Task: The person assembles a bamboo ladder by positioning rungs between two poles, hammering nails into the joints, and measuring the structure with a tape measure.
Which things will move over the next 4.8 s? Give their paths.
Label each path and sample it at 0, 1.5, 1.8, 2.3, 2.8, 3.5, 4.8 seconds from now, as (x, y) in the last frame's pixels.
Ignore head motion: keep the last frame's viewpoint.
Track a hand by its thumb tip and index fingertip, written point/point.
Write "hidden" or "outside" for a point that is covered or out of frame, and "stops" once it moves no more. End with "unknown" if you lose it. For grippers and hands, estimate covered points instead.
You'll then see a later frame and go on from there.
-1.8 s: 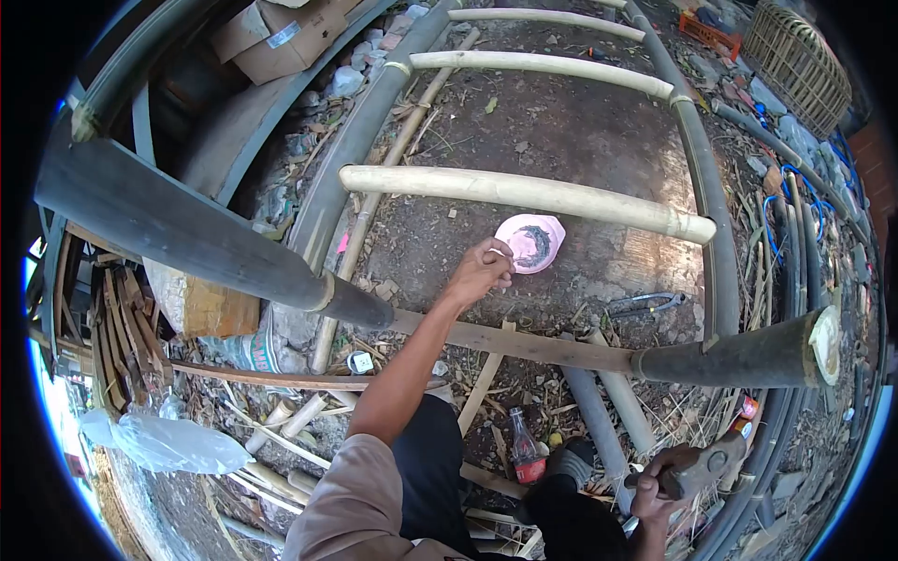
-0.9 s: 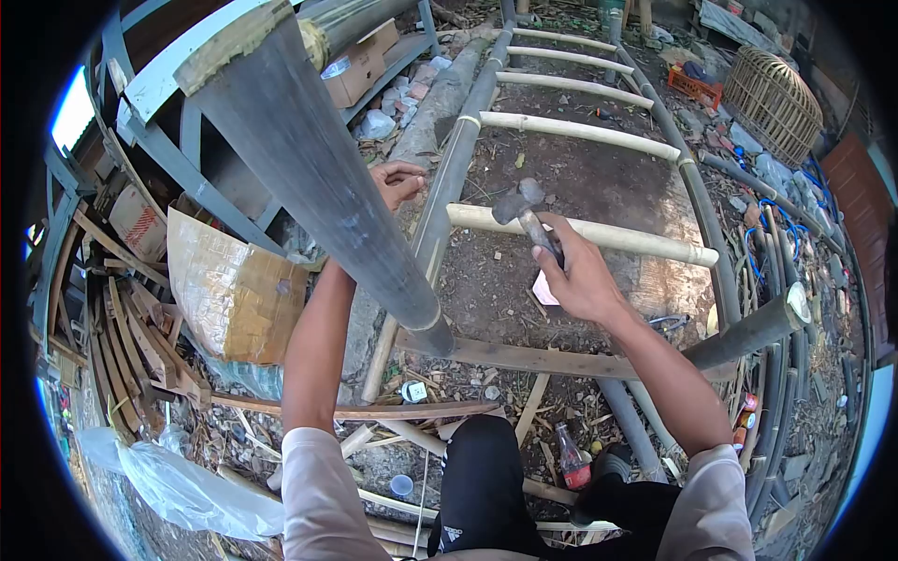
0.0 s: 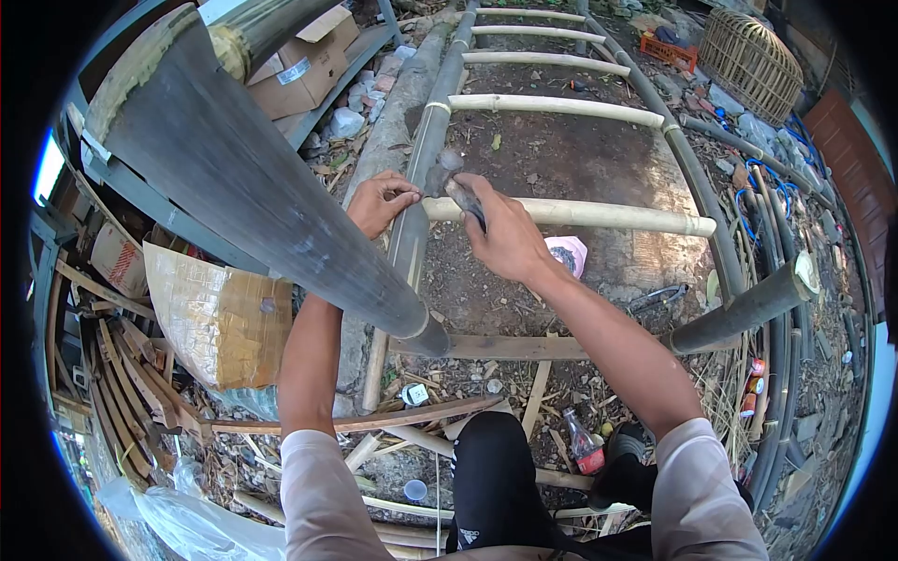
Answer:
hammer with wooden handle: (467, 201) (440, 189) (442, 191) (442, 191) (437, 197) (440, 188) (643, 343)
left hand: (417, 198)/(416, 193) (415, 203)/(415, 196) (414, 201)/(411, 198) (425, 220)/(400, 193) (421, 219)/(403, 193) (424, 214)/(409, 183) (285, 358)/(295, 357)
right hand: (472, 216)/(467, 178) (450, 206)/(443, 171) (452, 211)/(443, 177) (449, 209)/(442, 173) (451, 214)/(438, 179) (450, 211)/(440, 173) (635, 356)/(617, 314)

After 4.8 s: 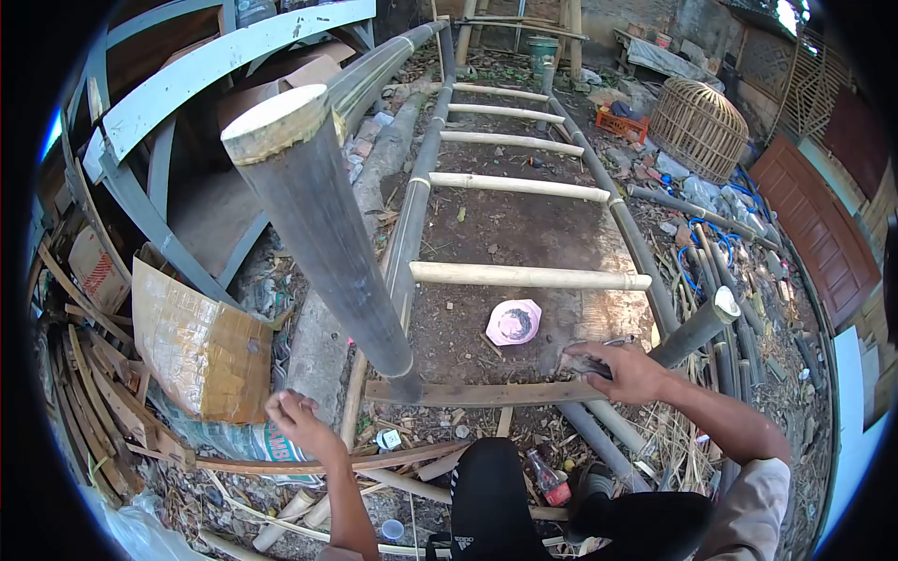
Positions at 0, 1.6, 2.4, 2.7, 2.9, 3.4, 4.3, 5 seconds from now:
hammer with wooden handle: (592, 366) hidden (565, 398) (572, 393) (581, 421) (586, 429) (556, 391) (573, 354)

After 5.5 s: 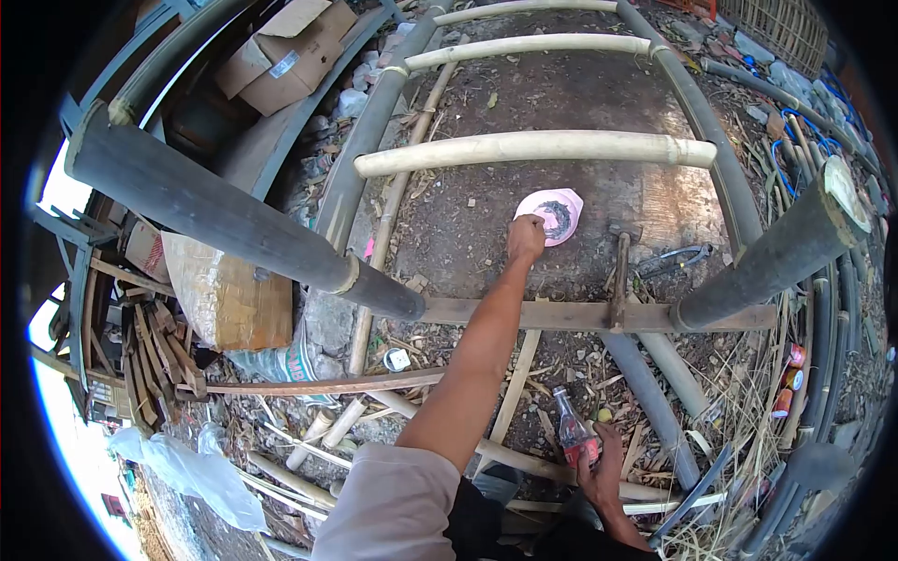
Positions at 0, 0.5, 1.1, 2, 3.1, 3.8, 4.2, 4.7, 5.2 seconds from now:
left hand: (540, 223)/(541, 221) (548, 256)/(547, 241) (642, 459)/(660, 452) (503, 533)/(509, 511) outside unknown
right hand: (588, 449)/(601, 424) (614, 505)/(620, 492) (621, 558)/(629, 554) (550, 530)/(554, 482) outside unknown

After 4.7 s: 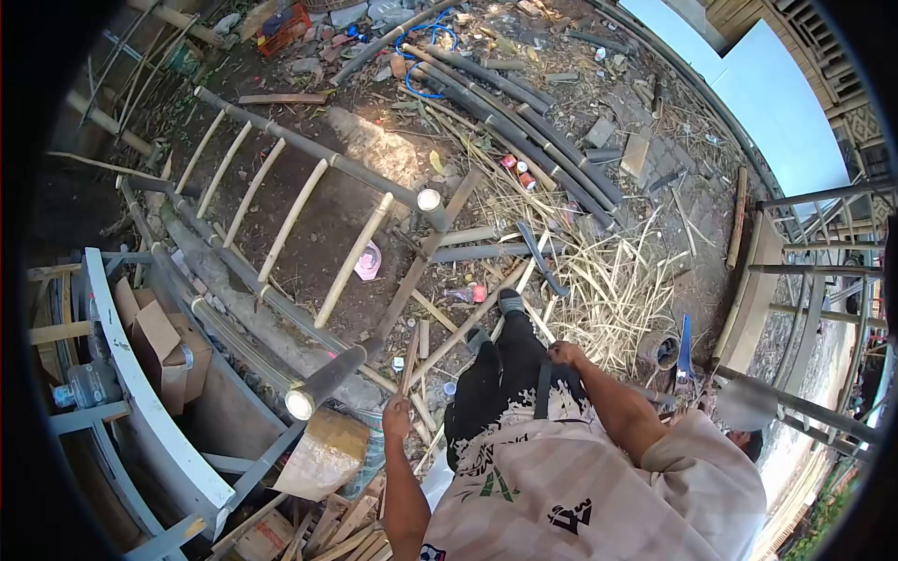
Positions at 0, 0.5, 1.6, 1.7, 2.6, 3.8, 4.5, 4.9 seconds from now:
black and orange tape measure: hidden hidden hidden hidden hidden hidden (260, 149) (280, 102)
left hand: (408, 399)/(408, 398) (477, 385)/(470, 382) (453, 220)/(429, 205) (452, 218)/(427, 202) (437, 160)/(427, 170) (321, 82)/(310, 94) (275, 106)/(274, 111) (288, 100)/(286, 105)
right hand: (551, 351)/(553, 351) (560, 354)/(562, 352) (579, 304)/(577, 304) (596, 306)/(594, 308) (514, 48)/(513, 52) (309, 72)/(307, 70) (266, 149)/(255, 150) (275, 101)/(280, 103)

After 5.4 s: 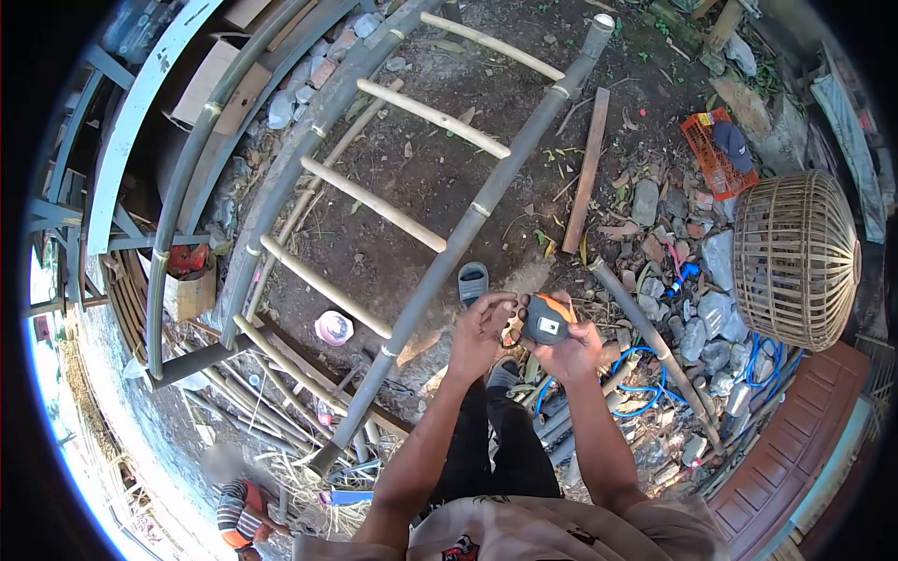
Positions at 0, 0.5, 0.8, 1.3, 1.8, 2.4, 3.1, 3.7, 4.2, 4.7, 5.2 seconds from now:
black and orange tape measure: (547, 321) (384, 337) (332, 394) (329, 432) (331, 427) (330, 421) (333, 420) (334, 415) (338, 415) (341, 415) (350, 418)
left hand: (509, 304)/(512, 297) (369, 337)/(369, 329) (247, 314)/(255, 312) (231, 331)/(237, 330) (246, 319)/(249, 322) (244, 318)/(246, 323) (252, 328)/(254, 327) (251, 326)/(259, 326) (256, 324)/(263, 330) (260, 326)/(267, 332) (286, 360)/(279, 344)
right hand: (574, 324)/(554, 293) (369, 341)/(380, 318) (344, 395)/(349, 390) (364, 436)/(371, 437) (357, 428)/(363, 431) (358, 425)/(364, 428) (366, 423)/(370, 426) (365, 419)/(369, 422) stops

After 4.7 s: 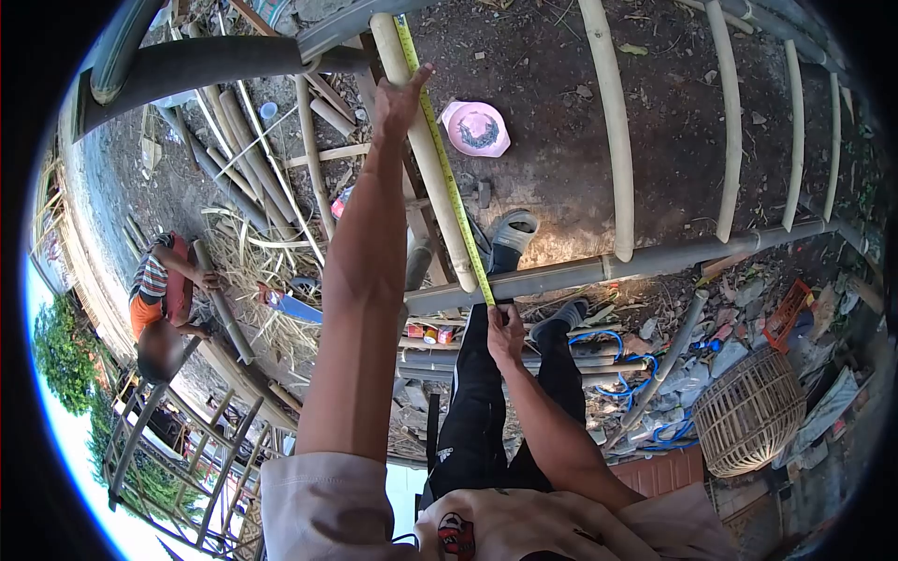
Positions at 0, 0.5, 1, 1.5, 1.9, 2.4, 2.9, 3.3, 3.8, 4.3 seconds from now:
left hand: (430, 68)/(415, 80) (423, 149)/(435, 119) (436, 119)/(437, 124) (437, 118)/(438, 121) (435, 115)/(441, 123) (437, 122)/(431, 126) (443, 143)/(442, 153) (442, 149)/(446, 149) stops

